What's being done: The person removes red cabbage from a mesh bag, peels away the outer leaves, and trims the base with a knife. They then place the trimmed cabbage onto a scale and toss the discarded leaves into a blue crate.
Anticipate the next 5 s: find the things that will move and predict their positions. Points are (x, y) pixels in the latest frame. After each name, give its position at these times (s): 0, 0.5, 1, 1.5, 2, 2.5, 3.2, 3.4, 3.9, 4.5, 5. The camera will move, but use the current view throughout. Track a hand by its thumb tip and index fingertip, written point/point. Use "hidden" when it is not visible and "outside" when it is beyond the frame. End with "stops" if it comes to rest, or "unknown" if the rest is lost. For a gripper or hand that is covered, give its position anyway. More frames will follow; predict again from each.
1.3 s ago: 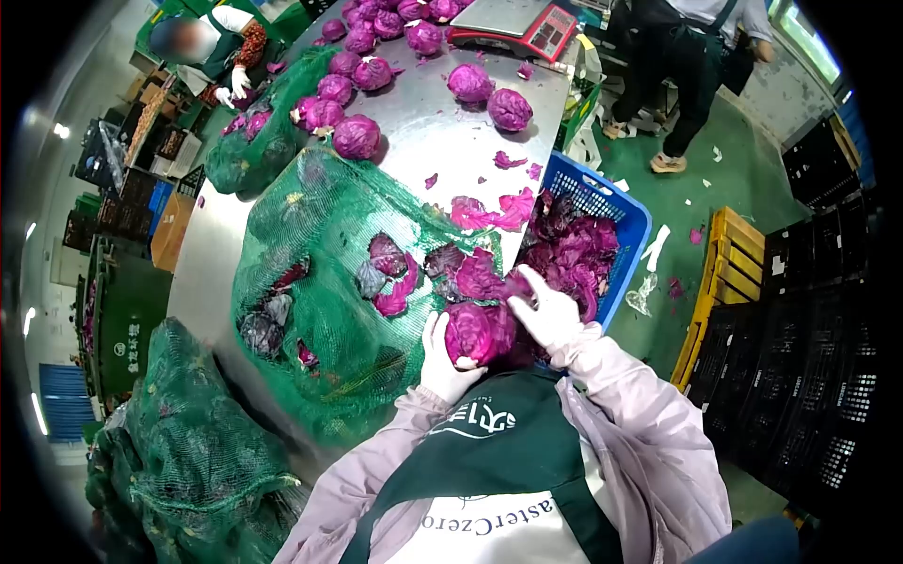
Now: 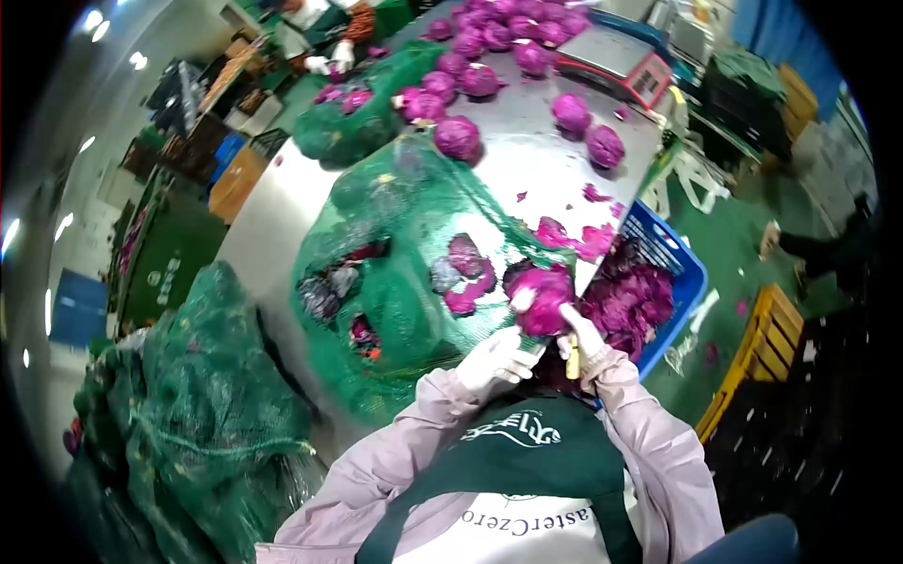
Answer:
peeled red cabbage: (542, 300) (505, 142) stops
dark red cabbage: (364, 255) (347, 266) (383, 242) (421, 223) (499, 232) (541, 317) (554, 313) (555, 310) (531, 323) (534, 294) (531, 306)
small knife: (573, 352) hidden hidden hidden (589, 240) (570, 318) (578, 328) (575, 321) (559, 312) (546, 282) (593, 249)
small peeled red cabbage: (604, 147) (604, 147) (604, 147) (594, 103) (592, 119) stops
left hand: (511, 346)/(525, 336) (346, 275)/(345, 269) (378, 244)/(359, 226) (430, 250)/(399, 213) (450, 209)/(498, 228) (548, 348)/(517, 288) (566, 341)/(539, 289) (566, 336)/(537, 285) (533, 351)/(504, 296) (549, 319)/(524, 275) (540, 329)/(512, 286)
right hand: (561, 306)/(549, 323) (529, 277)/(527, 250) (651, 276)/(664, 267) (608, 131)/(619, 123) (575, 210)/(578, 200) (573, 333)/(571, 310) (577, 339)/(579, 328) (576, 331)/(577, 328) (560, 337)/(558, 319) (549, 296)/(551, 270) (585, 267)/(588, 266)

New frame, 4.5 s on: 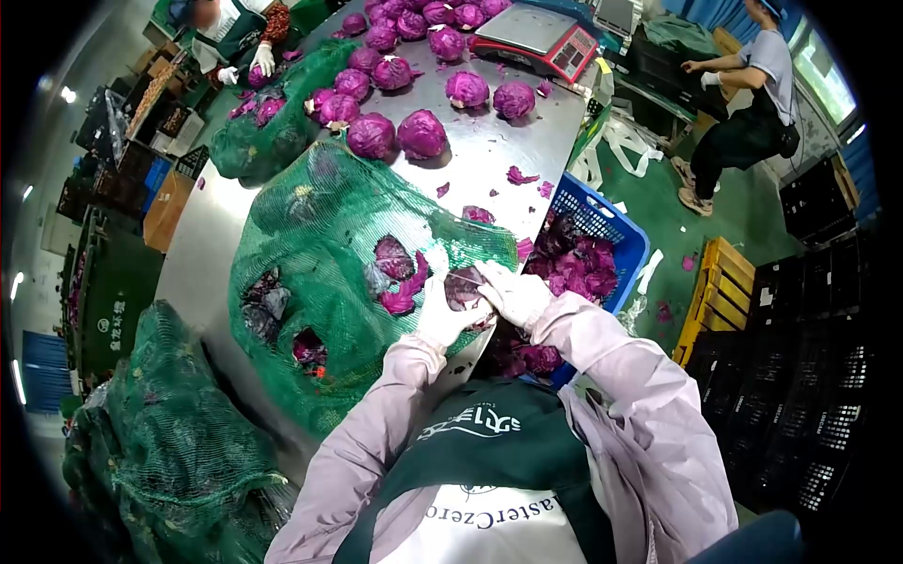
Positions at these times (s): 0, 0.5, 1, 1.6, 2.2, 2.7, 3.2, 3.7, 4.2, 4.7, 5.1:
dark red cabbage: (466, 290) (464, 303) (445, 292) (447, 322) (441, 312) (457, 309) (444, 313) (459, 303) (438, 318) (464, 316) (453, 316)
small knife: (477, 276) (524, 233) (467, 275) hidden hidden (511, 261) (468, 291) (486, 271) (499, 286) (478, 265) (461, 277)
left hand: (485, 313)/(453, 272) (478, 325)/(443, 285) (468, 301)/(423, 274) (451, 328)/(419, 295) (443, 303)/(429, 290) (453, 300)/(442, 285) (453, 306)/(422, 297) (463, 298)/(440, 284) (451, 336)/(413, 304) (479, 344)/(447, 291) (462, 344)/(434, 296)
right hand: (481, 290)/(480, 263) (517, 253)/(520, 251) (473, 293)/(479, 273) (469, 298)/(475, 289) (458, 304)/(468, 268) (517, 281)/(524, 282) (469, 311)/(480, 283) (483, 287)/(489, 291) (488, 310)/(498, 307) (473, 282)/(483, 287) (455, 301)/(467, 292)

